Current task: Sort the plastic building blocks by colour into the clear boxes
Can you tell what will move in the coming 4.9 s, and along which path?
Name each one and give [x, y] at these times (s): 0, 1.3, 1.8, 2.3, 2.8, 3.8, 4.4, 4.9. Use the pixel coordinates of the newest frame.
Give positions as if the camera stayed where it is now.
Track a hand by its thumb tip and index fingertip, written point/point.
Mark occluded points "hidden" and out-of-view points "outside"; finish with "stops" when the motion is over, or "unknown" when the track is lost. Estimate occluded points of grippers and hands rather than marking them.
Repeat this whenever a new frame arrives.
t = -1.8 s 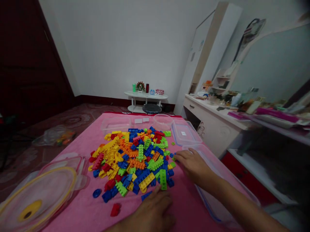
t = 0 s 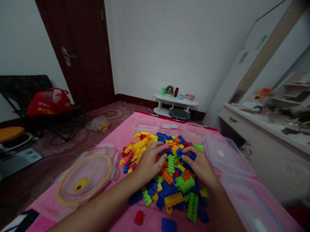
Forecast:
first bunch of small blue blocks: [191, 155] [192, 134] [192, 137] stops
left hand: [166, 157]/[170, 148] [165, 152]/[167, 146] [164, 151]/[166, 147] [158, 150]/[161, 148] [164, 152]/[164, 155] [158, 156]/[167, 147] [161, 159]/[166, 151] [163, 148]/[165, 141]
right hand: [184, 157]/[183, 153] [209, 122]/[203, 125] [187, 145]/[187, 142] [181, 155]/[177, 152] [175, 155]/[171, 149] [170, 160]/[167, 152] [172, 161]/[166, 155] [169, 153]/[168, 147]

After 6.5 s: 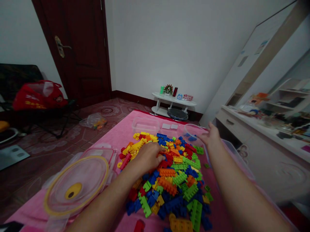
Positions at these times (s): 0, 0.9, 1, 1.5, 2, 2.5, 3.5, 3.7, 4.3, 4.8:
small red block: hidden [169, 165] [170, 165] [156, 127] [147, 126] [139, 125] stops
bunch of red blocks: hidden hidden hidden hidden hidden [128, 155] [127, 152] [128, 149] [140, 124] [150, 127]
left hand: [164, 158]/[166, 152] [167, 165]/[172, 165] [167, 165]/[173, 165] [158, 129]/[158, 127] [144, 129]/[145, 125] [128, 161]/[126, 159] [127, 161]/[130, 154] [127, 160]/[130, 156] [143, 120]/[142, 119] [167, 142]/[168, 132]
right hand: [208, 122]/[204, 123] [189, 151]/[187, 150] [189, 151]/[187, 151] [188, 151]/[187, 151] [188, 152]/[187, 151] [188, 152]/[186, 151] [187, 153]/[186, 151] [188, 153]/[186, 151] [188, 152]/[187, 151] [197, 150]/[195, 149]

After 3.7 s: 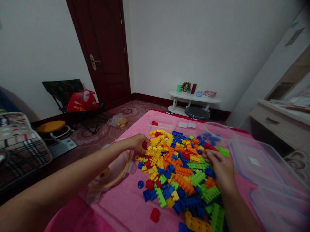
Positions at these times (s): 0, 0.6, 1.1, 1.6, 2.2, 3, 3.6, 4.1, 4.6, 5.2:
bunch of red blocks: [145, 145] [156, 122] [166, 125] stops
handful of blue blocks: hidden hidden hidden hidden [203, 155] [198, 151] [199, 151] [228, 128] [211, 135] [211, 135]
left hand: [144, 153]/[146, 150] [158, 118]/[157, 117] [183, 140]/[184, 130] [180, 146]/[183, 141] [187, 150]/[189, 144] [180, 136]/[186, 133] [209, 161]/[203, 138] [156, 122]/[157, 119] [153, 122]/[155, 119] [162, 151]/[168, 137]
right hand: [207, 152]/[206, 151] [208, 152]/[206, 151] [219, 150]/[216, 149] unknown

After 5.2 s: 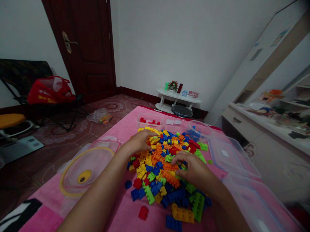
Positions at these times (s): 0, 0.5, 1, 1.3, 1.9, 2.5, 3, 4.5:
bunch of long orange blocks: [170, 174] [175, 160] [185, 151] [184, 153] [182, 149] [181, 153] [184, 158] [226, 150]
left hand: [151, 148]/[157, 134] [153, 150]/[157, 144] unknown
right hand: [178, 173]/[172, 165] [175, 167]/[171, 153] [181, 149]/[180, 146] [180, 151]/[178, 148] [189, 145]/[188, 145] [184, 145]/[182, 142] [183, 147]/[182, 143] [255, 134]/[251, 134]

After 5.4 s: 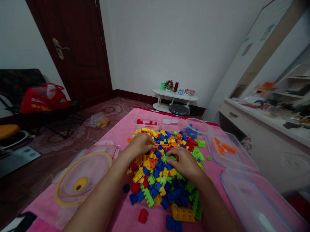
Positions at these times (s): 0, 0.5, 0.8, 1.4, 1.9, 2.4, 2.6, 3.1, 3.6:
bunch of small orange blocks: hidden [169, 147] [174, 148] [174, 149] [225, 141] [233, 152] stops
bunch of yellow blocks: hidden hidden hidden hidden [184, 160] [184, 160] [184, 160] [183, 155] [185, 154]
left hand: [155, 146]/[155, 142] [161, 149]/[163, 144] [158, 152]/[162, 147] [167, 147]/[168, 146] [163, 138]/[165, 136] [156, 141]/[158, 139] [154, 147]/[157, 144] [149, 140]/[148, 138] [153, 149]/[154, 145]
right hand: [169, 160]/[167, 157] [173, 152]/[172, 143] [174, 149]/[175, 144] [176, 145]/[173, 140] [229, 136]/[229, 138] [192, 145]/[191, 142] [182, 164]/[180, 155] [182, 158]/[179, 149] [180, 157]/[181, 153]

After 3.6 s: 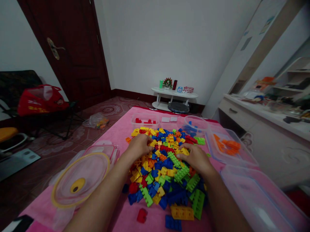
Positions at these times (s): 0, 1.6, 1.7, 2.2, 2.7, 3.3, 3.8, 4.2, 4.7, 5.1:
bunch of yellow blocks: [183, 151] hidden [165, 125] stops
bunch of long green blocks: [178, 166] [178, 166] [178, 166] [180, 169] [183, 155] [180, 147] [197, 142] [228, 169] [274, 208] [274, 208]
wide blue block: hidden hidden hidden hidden hidden hidden [200, 167] outside stops
long green block: hidden hidden hidden hidden hidden [194, 182] [194, 182] [194, 182] [194, 182] [208, 195]
left hand: [151, 148]/[152, 144] [151, 133]/[155, 131] [152, 135]/[155, 134] [170, 175]/[174, 157] [174, 161]/[179, 155] [176, 152]/[176, 148] [190, 156]/[189, 146] [165, 142]/[168, 138] [171, 147]/[174, 144] [177, 156]/[179, 154]

